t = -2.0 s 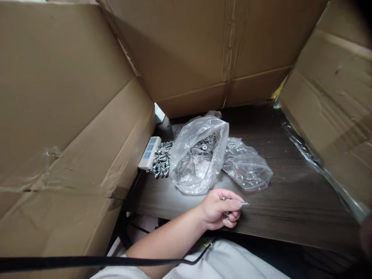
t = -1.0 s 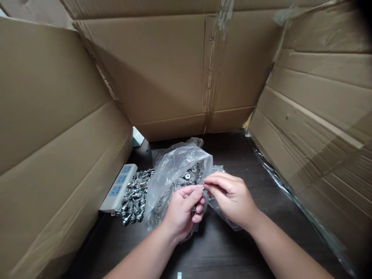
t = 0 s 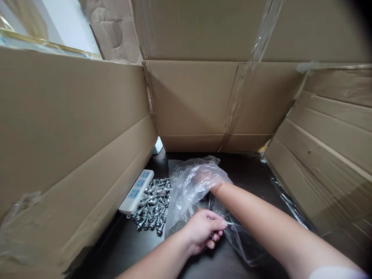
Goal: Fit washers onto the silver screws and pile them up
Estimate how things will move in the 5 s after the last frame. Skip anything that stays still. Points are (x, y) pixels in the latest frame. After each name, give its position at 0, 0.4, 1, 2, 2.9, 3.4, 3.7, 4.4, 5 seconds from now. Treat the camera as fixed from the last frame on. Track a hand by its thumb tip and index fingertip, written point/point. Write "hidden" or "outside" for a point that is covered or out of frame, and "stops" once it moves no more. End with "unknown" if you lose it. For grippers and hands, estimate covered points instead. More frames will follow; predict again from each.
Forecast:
silver screw: (228, 223) (237, 243) outside (191, 228) (197, 226) (199, 226) (196, 226) (195, 237) (198, 233)
left hand: (232, 224)/(225, 225) (239, 245)/(233, 244) outside (195, 229)/(192, 223) (199, 229)/(195, 222) (201, 230)/(197, 225) (198, 230)/(196, 225) (199, 235)/(193, 238) (201, 242)/(198, 238)

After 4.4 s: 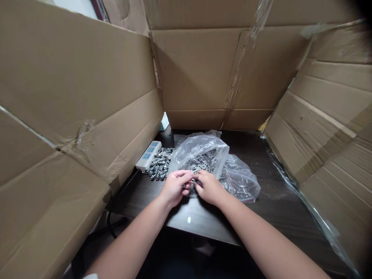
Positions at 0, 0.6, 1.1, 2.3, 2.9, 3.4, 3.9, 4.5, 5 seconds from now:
silver screw: (194, 177) (196, 173) (214, 156) (214, 166) stops
small metal washer: (198, 172) (198, 172) hidden (211, 165) (213, 166) (210, 163) (211, 163) stops
silver hex nut: hidden hidden (228, 151) (218, 166) (218, 167) (216, 163) stops
left hand: (196, 174)/(192, 179) (197, 176)/(196, 179) (215, 155)/(213, 157) (213, 167)/(216, 167) (215, 165)/(215, 171) (211, 163)/(212, 166) (212, 165)/(213, 167) (212, 166)/(214, 167) (213, 168)/(215, 171)
right hand: (195, 183)/(192, 183) (198, 173)/(192, 173) (230, 149)/(228, 149) (219, 166)/(217, 162) (219, 162)/(219, 176) (216, 165)/(214, 159) (222, 159)/(216, 162) (220, 163)/(216, 159) (220, 162)/(215, 165)

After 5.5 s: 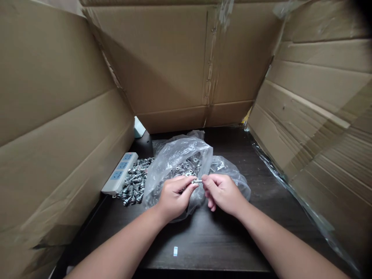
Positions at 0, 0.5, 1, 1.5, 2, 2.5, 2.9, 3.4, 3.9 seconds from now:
small metal washer: (194, 181) (194, 180) (198, 180) (198, 180) (202, 184) (202, 185) (197, 178) (202, 183) (201, 183)
right hand: (202, 176)/(206, 193) (199, 181)/(200, 185) (203, 183)/(200, 176) (205, 183)/(203, 173) (208, 176)/(206, 193) (204, 179)/(207, 197) (201, 182)/(200, 176) (206, 174)/(203, 190) (202, 179)/(203, 190)

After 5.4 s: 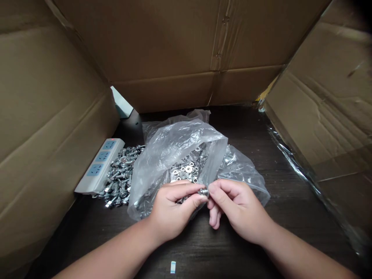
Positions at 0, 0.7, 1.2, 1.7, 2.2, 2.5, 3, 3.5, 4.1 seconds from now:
left hand: (206, 195)/(210, 192) (207, 195)/(211, 192) (206, 195)/(208, 185) (203, 194)/(210, 190) (204, 194)/(209, 191) stops
right hand: (208, 185)/(210, 205) (209, 185)/(210, 202) (208, 191)/(204, 186) (209, 193)/(207, 187) (212, 192)/(209, 179) (210, 194)/(209, 190) (212, 196)/(208, 185) (213, 189)/(208, 182) (216, 179)/(211, 195)

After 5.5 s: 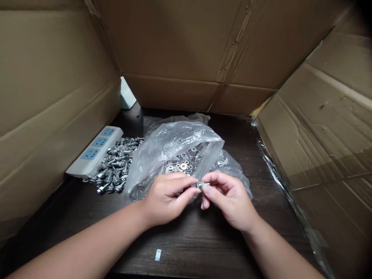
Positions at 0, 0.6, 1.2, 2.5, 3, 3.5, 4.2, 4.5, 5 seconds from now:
right hand: (204, 187)/(202, 183) (203, 186)/(199, 179) (208, 175)/(200, 188) (201, 189)/(198, 182) (205, 180)/(199, 193) (201, 189)/(199, 189) (205, 188)/(202, 181) (203, 187)/(200, 189) (204, 184)/(199, 182)

